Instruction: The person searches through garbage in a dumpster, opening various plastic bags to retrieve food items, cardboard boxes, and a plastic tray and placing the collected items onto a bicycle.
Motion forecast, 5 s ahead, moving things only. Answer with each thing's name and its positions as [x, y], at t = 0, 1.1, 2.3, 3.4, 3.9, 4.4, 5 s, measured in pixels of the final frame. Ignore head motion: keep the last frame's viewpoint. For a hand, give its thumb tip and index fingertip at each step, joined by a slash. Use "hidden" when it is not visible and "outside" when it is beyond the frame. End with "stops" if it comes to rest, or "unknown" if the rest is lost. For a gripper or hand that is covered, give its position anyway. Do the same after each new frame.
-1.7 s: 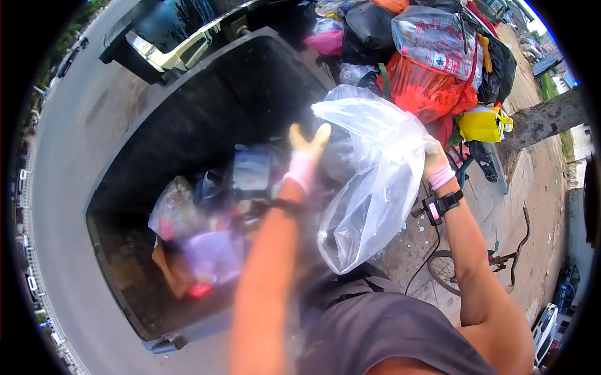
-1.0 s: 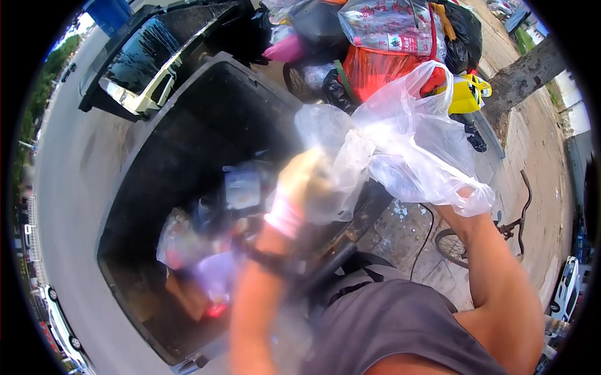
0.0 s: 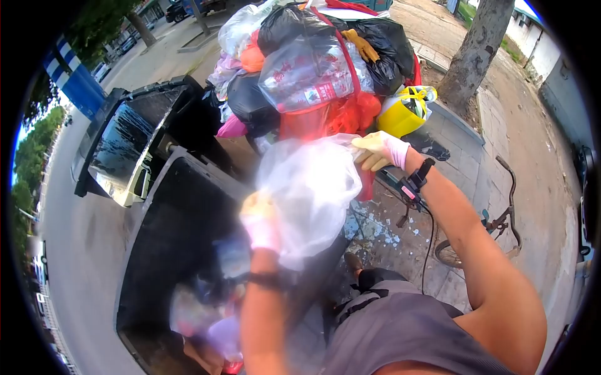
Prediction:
translucent white plastic bag: [308, 192] [328, 191] [345, 191] [357, 194] [366, 207] [392, 209] [394, 215]
golden-brown piece of food: [361, 45] [351, 38] [340, 185] hidden hidden hidden hidden
left hand: [265, 193]/[268, 192] [280, 177]/[281, 173] [318, 176]/[317, 183] [384, 197]/[381, 202] [390, 231]/[386, 235] [385, 222]/[381, 206] [335, 249]/[311, 248]
right hand: [354, 139]/[355, 150] [350, 45]/[354, 35] [354, 187]/[339, 171] [382, 184]/[366, 193] [383, 217]/[371, 217] [403, 209]/[390, 206] [408, 209]/[400, 207]

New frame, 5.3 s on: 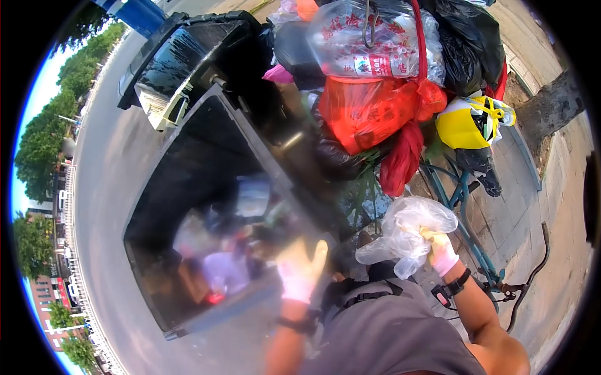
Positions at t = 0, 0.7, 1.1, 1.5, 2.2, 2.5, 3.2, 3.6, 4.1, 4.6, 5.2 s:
translucent white plastic bag: [408, 232] [421, 231] [413, 222] [408, 216] [384, 176] [332, 216] [477, 135] [464, 146] [408, 244] [407, 221] [405, 222]
left hand: [321, 245]/[303, 241] [328, 279]/[312, 275] [328, 291]/[313, 285] [328, 289]/[313, 282] [322, 298]/[304, 283] [321, 324]/[312, 308] [305, 304]/[293, 291] [303, 294]/[293, 285] [305, 291]/[299, 283] stops
right hand: [423, 233]/[415, 224] [435, 245]/[432, 237] [427, 235]/[423, 227] [420, 222]/[412, 216] [383, 214]/[371, 207] [301, 272]/[295, 268] [500, 146]/[493, 143] [480, 167]/[473, 160] [413, 232]/[412, 227] [407, 218]/[413, 212] [417, 239]/[422, 236]

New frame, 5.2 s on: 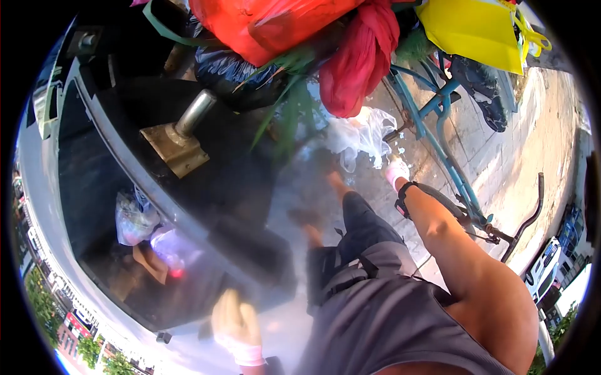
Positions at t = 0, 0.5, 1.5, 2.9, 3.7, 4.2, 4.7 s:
purple plastic bag: [175, 247] [175, 247] [175, 247] [115, 304] [124, 293] [120, 294] [132, 290]
left hand: [241, 306]/[232, 294] [253, 340]/[237, 331] [153, 331]/[151, 329] [121, 334]/[114, 325] [110, 330]/[108, 323] [104, 314]/[105, 303] [116, 313]/[114, 295]
right hand: [384, 165]/[389, 159] [371, 170]/[370, 156] [147, 266]/[138, 252] [102, 316]/[99, 315] [99, 262]/[93, 261] [95, 297]/[84, 284] [105, 300]/[100, 286]

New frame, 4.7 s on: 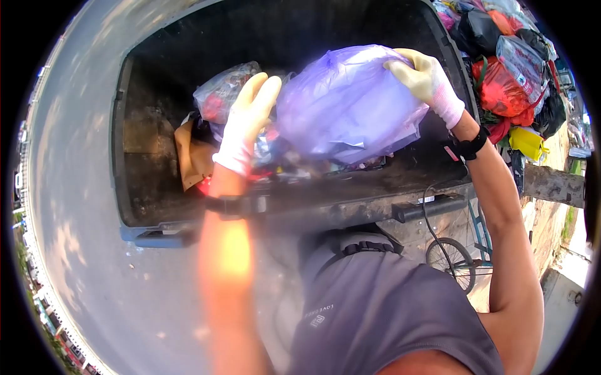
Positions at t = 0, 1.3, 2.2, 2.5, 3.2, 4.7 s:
purple plastic bag: [349, 105] [342, 93] [267, 88] [256, 101] [221, 93] [240, 58]
left hand: [286, 85]/[274, 81] [298, 53]/[308, 51] [270, 60]/[253, 38] [243, 76]/[223, 46] [248, 83]/[231, 70] [130, 114]/[137, 113]
right hand: [389, 64]/[387, 56] [400, 75]/[405, 67] [303, 116]/[288, 110] [309, 142]/[279, 124] [281, 159]/[264, 158] [320, 73]/[316, 76]

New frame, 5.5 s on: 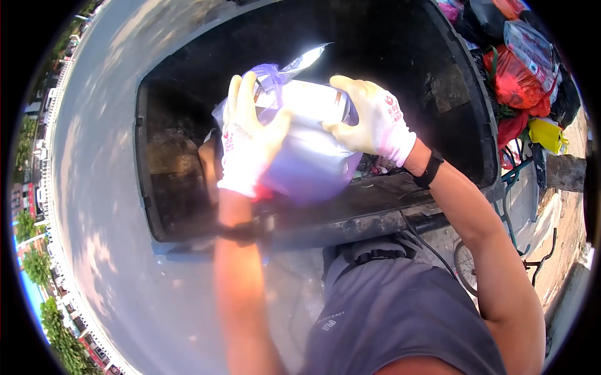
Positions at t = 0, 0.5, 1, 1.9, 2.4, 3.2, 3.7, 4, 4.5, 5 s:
purple plastic bag: [300, 155] [320, 168] [340, 196] [339, 186] [315, 167] [320, 150] [291, 160] [286, 168] [309, 164] [384, 154]
white printed cardboard box: [305, 108] [312, 137] [339, 171] [347, 143] [391, 102] [428, 87] [424, 146] [417, 167] [411, 169] [455, 112]
left hand: [283, 109]/[247, 76] [262, 135]/[256, 122] [302, 161]/[313, 142] [275, 167]/[277, 147] [268, 162]/[268, 162] [248, 179]/[253, 150] [225, 185]/[224, 158] [210, 178]/[217, 154] [303, 180]/[295, 139] [360, 127]/[363, 109]
right hand: [332, 120]/[336, 85] [350, 140]/[351, 103] [371, 194]/[369, 156] [386, 168]/[381, 126] [415, 137]/[405, 107] [480, 91]/[448, 75] [464, 128]/[428, 113] [452, 161]/[425, 125] [461, 183]/[436, 125] [511, 119]/[470, 102]

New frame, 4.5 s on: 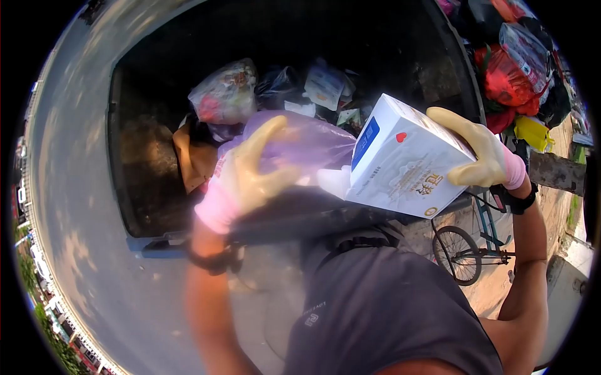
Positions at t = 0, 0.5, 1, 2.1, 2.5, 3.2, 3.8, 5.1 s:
purple plastic bag: [296, 150] [377, 141] hidden [354, 107] [428, 108] [480, 111] [430, 156] [453, 157]
white printed cardboard box: [406, 159] [453, 104] [446, 98] [549, 191] hidden hidden hidden hidden
left hand: [290, 168]/[281, 122] [353, 112]/[355, 94] [432, 152]/[434, 126] [321, 84]/[323, 86] [418, 82]/[421, 84] [465, 93]/[459, 93] [458, 123]/[455, 132] [430, 151]/[411, 126]
right hand: [458, 176]/[434, 115] [510, 118]/[469, 96] [463, 141]/[464, 109] [549, 210]/[540, 204] [524, 187]/[517, 186] [494, 147]/[490, 137] [416, 174]/[406, 170] [449, 193]/[437, 184]

